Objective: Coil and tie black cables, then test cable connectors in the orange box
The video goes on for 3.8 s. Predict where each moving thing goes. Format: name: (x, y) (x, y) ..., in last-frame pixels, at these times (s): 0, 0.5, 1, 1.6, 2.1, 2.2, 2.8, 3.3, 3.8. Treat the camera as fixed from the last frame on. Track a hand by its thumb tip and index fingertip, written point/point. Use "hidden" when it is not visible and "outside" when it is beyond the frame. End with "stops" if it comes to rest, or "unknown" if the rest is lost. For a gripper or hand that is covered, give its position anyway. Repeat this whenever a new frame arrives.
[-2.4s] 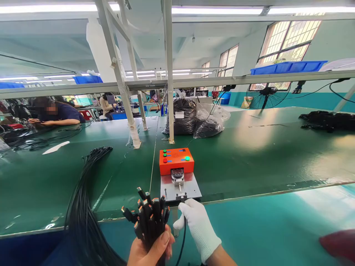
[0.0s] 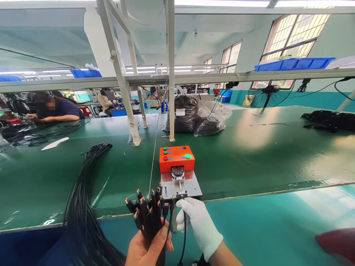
bundle of black cables with connectors: hidden hidden (161, 217) (151, 217) (155, 217) (156, 216) (160, 216) (151, 218) (155, 215)
right hand: (180, 198)/(178, 204) (176, 212)/(177, 215) (178, 215)/(173, 217) (183, 206)/(185, 217) (180, 199)/(180, 204) (179, 203)/(180, 210) (180, 210)/(177, 217) (180, 202)/(182, 210) (174, 229)/(178, 231)

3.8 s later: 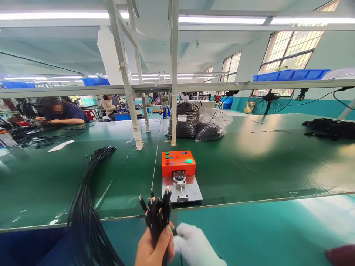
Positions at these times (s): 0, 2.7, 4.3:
bundle of black cables with connectors: (158, 216) (157, 223) (162, 222)
right hand: (176, 231)/(180, 234) (190, 208)/(185, 218) (187, 230)/(187, 220)

